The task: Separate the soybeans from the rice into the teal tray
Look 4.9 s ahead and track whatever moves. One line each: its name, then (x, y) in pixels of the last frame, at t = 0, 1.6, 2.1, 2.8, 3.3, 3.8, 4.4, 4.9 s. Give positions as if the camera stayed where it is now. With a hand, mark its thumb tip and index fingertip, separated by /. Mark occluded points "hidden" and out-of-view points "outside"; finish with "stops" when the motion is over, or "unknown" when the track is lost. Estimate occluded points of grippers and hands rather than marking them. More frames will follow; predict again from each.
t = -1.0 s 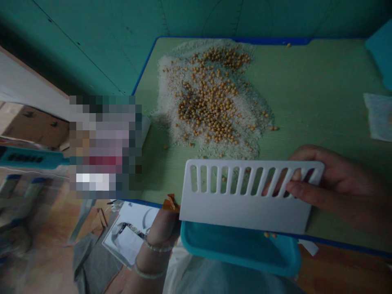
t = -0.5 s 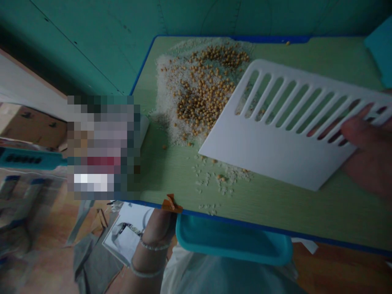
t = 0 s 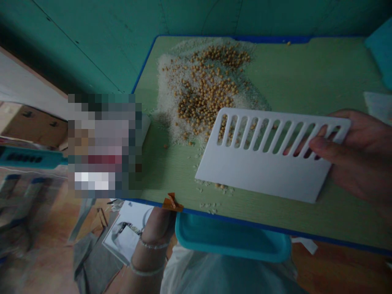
white slotted plastic scraper: (271, 155) hidden (284, 147) (285, 153) (281, 161) (284, 173) (290, 152) (289, 145)
left hand: (177, 194)/(182, 189) (177, 198)/(181, 185) (180, 195)/(182, 187) (183, 196)/(184, 190) (186, 196)/(186, 178) (186, 196)/(186, 187) stops

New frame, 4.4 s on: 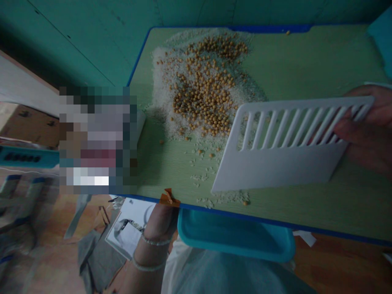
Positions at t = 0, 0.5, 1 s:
white slotted plastic scraper: (289, 144) (288, 137) (281, 157)
right hand: (333, 124)/(328, 119) (329, 119)/(323, 114) (324, 135)/(318, 133)

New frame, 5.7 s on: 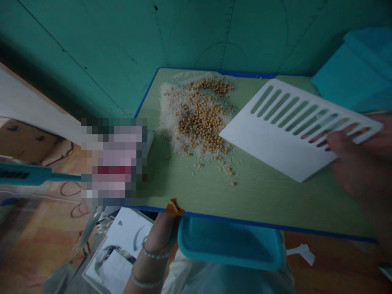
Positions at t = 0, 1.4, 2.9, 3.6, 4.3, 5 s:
white slotted plastic scraper: (297, 129) (239, 132) (228, 159) (224, 172) (226, 176) (230, 182)
teal plastic tray: (230, 241) (228, 243) (228, 243) (215, 239) stops
left hand: (182, 203)/(181, 195) (183, 208)/(184, 196) (181, 206)/(182, 195) (172, 208)/(174, 195) (171, 209)/(175, 200) (176, 206)/(177, 195)
right hand: (315, 126)/(335, 122) (261, 126)/(274, 118) (251, 150)/(258, 146) (248, 161)/(254, 158) (251, 162)/(253, 161) (256, 168)/(256, 165)

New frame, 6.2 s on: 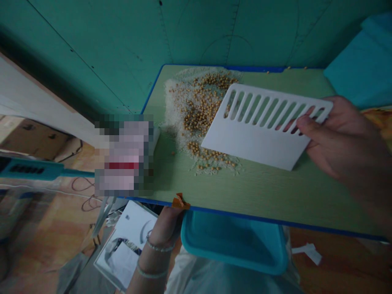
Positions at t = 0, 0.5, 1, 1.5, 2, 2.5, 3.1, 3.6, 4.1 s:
white slotted plastic scraper: (265, 125) (244, 141) (239, 155) (238, 164) (238, 173) (238, 184) (234, 177) (264, 125) (269, 140)
right hand: (289, 120)/(304, 111) (267, 131)/(277, 126) (264, 143)/(272, 137) (263, 151)/(266, 146) (267, 161)/(266, 156) (267, 168)/(267, 165) (261, 169)/(266, 166) (286, 129)/(303, 122) (294, 137)/(301, 131)

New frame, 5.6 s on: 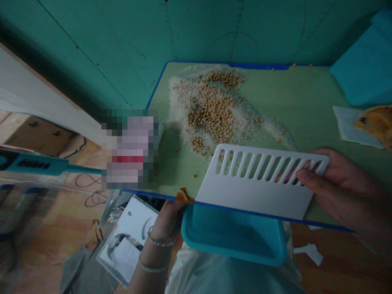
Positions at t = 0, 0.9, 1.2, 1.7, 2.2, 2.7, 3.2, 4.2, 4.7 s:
white slotted plastic scraper: (262, 181) (239, 169) (242, 174) (251, 174) (248, 133) (271, 127) (270, 136) (265, 144) (258, 158)
teal plastic tray: (234, 234) (206, 222) (209, 224) (220, 227) (223, 227) (222, 226) (224, 226) stops
left hand: (191, 199)/(192, 187) (168, 194)/(169, 185) (172, 194)/(173, 185) (181, 198)/(181, 190) (184, 197)/(183, 191) (183, 197)/(183, 187) stops
right hand: (294, 169)/(295, 165) (268, 157)/(270, 153) (273, 161)/(272, 156) (281, 162)/(282, 159) (273, 127)/(282, 121) (293, 120)/(311, 113) (292, 131)/(303, 125) (293, 139)/(299, 131) (291, 149)/(293, 143)

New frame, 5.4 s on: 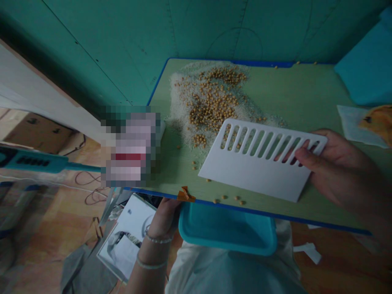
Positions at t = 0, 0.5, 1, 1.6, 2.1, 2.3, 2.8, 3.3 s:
white slotted plastic scraper: (262, 159) (256, 172) (258, 180) (266, 185) (233, 162) (227, 146) (254, 124) (295, 95)
right hand: (294, 153)/(296, 148) (286, 162)/(290, 159) (289, 169)/(289, 166) (283, 193)/(289, 180) (249, 178)/(252, 172) (242, 165)/(248, 162) (258, 141)/(263, 141) (300, 117)/(316, 100)

